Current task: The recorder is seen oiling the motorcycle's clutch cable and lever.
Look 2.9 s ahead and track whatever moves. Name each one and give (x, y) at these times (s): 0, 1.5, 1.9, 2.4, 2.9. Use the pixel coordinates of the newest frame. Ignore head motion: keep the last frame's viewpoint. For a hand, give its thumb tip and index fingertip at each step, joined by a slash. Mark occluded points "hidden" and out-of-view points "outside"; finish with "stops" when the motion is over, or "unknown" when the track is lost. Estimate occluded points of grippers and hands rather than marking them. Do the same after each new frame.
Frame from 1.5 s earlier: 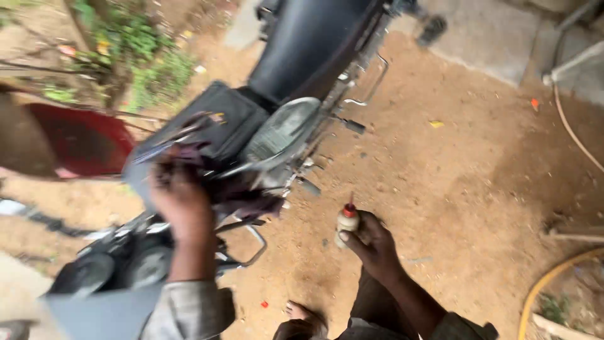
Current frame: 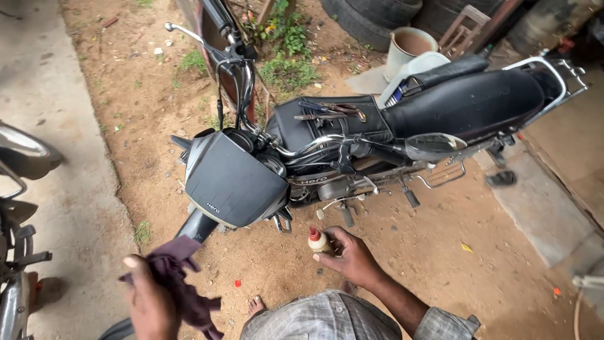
purple cloth rag: (181, 281) (336, 262) (364, 265) (488, 316) (436, 246)
small oil bottle with red nozzle: (319, 242) (389, 260) (521, 321) outside (562, 326)
left hand: (135, 252)/(181, 255) (353, 275)/(357, 253) (366, 268)/(371, 263) (492, 325)/(498, 286) (436, 237)/(437, 227)
right hand: (314, 258)/(318, 237) (375, 279)/(381, 248) (465, 317)/(482, 303) outside (526, 328)/(542, 324)

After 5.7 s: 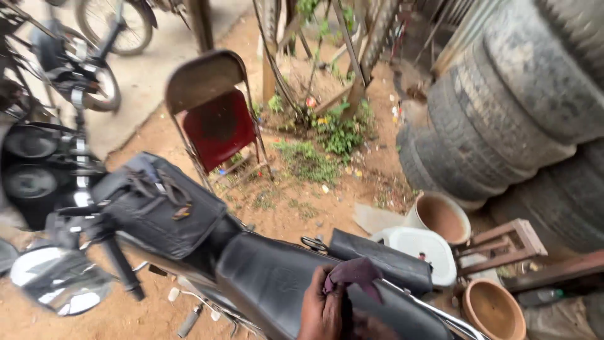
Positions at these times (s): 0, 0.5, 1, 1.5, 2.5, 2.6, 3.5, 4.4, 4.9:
purple cloth rag: (353, 285) (255, 306) (56, 326) (46, 296) (44, 237) (28, 256) (94, 218) (99, 216) (92, 223)
black switch housing with cable: hidden hidden hidden hidden hidden hidden (56, 113) (76, 92) (126, 107)
left hand: (345, 289)/(347, 275) (233, 312)/(250, 305) (34, 328)/(53, 311) (32, 298)/(61, 291) outside/(31, 203) (10, 214)/(40, 223) (50, 123)/(56, 103) (72, 104)/(76, 86) (118, 110)/(127, 105)

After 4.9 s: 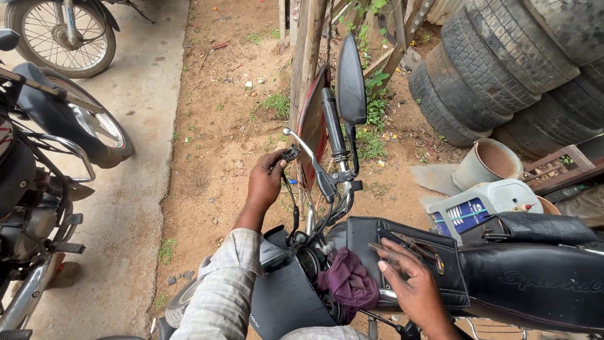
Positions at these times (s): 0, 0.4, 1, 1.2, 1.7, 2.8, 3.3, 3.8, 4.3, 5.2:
black switch housing with cable: (289, 155) (321, 169) (326, 173) (329, 173) (329, 174) (333, 169) (333, 171) (333, 172) (334, 173) (329, 168)
left hand: (285, 161)/(284, 151) (323, 173)/(324, 167) (326, 173)/(329, 169) (320, 172)/(324, 167) (316, 184)/(320, 173) (302, 172)/(313, 161) (323, 159)/(333, 168) (325, 160)/(337, 172) (326, 160)/(339, 172) (330, 164)/(334, 167)
right hand: (382, 265)/(380, 252) (396, 253)/(394, 241) (360, 192)/(359, 175) (350, 177)/(344, 167) (344, 172)/(338, 169) (354, 170)/(349, 163) (354, 168)/(354, 159) (349, 176)/(336, 166) (341, 169)/(335, 162) (340, 167)/(340, 157)

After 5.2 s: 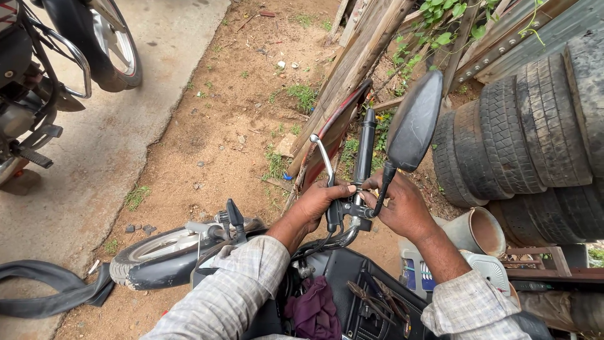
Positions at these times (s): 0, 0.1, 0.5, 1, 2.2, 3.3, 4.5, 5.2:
left hand: (351, 189)/(354, 193) (350, 186)/(353, 193) (353, 189)/(349, 192) (355, 167)/(344, 166) (371, 161)/(353, 159) (372, 163)/(351, 153) stops
right hand: (362, 197)/(367, 187) (363, 198)/(366, 188) (362, 200)/(365, 187) (359, 196)/(362, 190) (358, 200)/(360, 193) (359, 204)/(362, 196) (358, 202)/(366, 194) (360, 206)/(359, 197)

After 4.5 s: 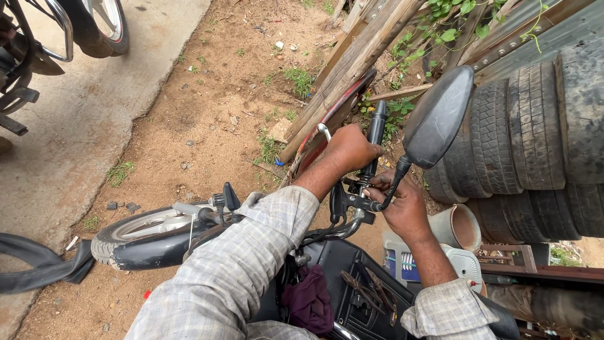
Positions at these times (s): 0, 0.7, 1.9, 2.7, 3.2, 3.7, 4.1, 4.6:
left hand: (380, 152)/(359, 142) (381, 153)/(359, 142) (381, 155)/(359, 144) (382, 155)/(358, 143) (379, 157)/(358, 145) (360, 182)/(361, 157) stops

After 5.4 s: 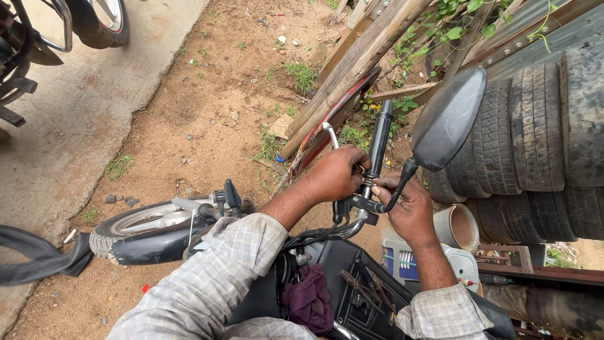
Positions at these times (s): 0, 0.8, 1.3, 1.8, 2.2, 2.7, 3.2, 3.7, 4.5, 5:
black switch housing with cable: (361, 179) (363, 183) (364, 183) (357, 181) (357, 184) (354, 187) (350, 178) (328, 159) (343, 180) (341, 178)
left hand: (356, 179)/(363, 168) (365, 183)/(361, 169) (365, 182)/(360, 170) (354, 192)/(350, 170) (318, 155)/(310, 136) (350, 184)/(357, 184) (342, 174)/(342, 178) (321, 153)/(320, 159) (333, 172)/(326, 181) (329, 170)/(325, 178)
right hand: (374, 191)/(377, 183) (378, 191)/(379, 183) (374, 192)/(376, 185) (371, 194)/(376, 185) (395, 173)/(392, 164) (382, 150)/(374, 151) (380, 149)/(374, 150) (382, 155)/(371, 155) (376, 152)/(376, 145) (375, 163)/(387, 149)

